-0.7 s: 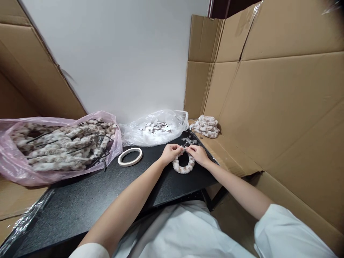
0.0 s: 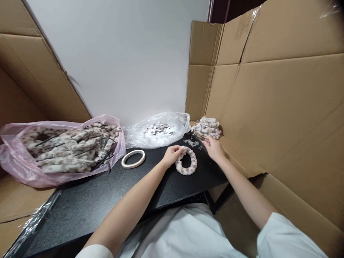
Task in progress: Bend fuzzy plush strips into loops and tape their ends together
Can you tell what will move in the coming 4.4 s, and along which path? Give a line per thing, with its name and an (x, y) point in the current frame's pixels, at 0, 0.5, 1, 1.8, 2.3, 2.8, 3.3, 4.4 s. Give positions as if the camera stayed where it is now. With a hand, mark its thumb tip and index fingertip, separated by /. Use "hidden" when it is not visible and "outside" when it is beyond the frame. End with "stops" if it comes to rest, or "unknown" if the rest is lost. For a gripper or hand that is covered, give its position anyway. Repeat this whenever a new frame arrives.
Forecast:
fuzzy white and brown plush loop: (187, 161) (187, 161) (183, 166) (180, 169) (183, 167) (185, 166) (176, 159) (153, 173)
pink thread snips: (203, 140) (219, 149) stops
small white tag: hidden hidden hidden hidden hidden (155, 131) (172, 150) (147, 168)
right hand: (203, 140)/(202, 140) (186, 134)/(185, 133) (160, 140)/(158, 138) (155, 139)/(155, 137) unknown

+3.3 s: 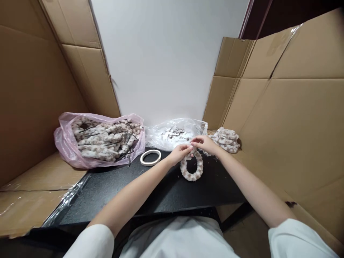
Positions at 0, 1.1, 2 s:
fuzzy white and brown plush loop: (192, 166) (169, 175) (164, 168)
small white tag: (189, 156) (164, 169) (159, 164)
left hand: (194, 149)/(192, 152) (167, 160)/(162, 160) (162, 149)/(163, 151)
right hand: (191, 144)/(191, 143) (167, 157)/(169, 157) (168, 153)/(167, 157)

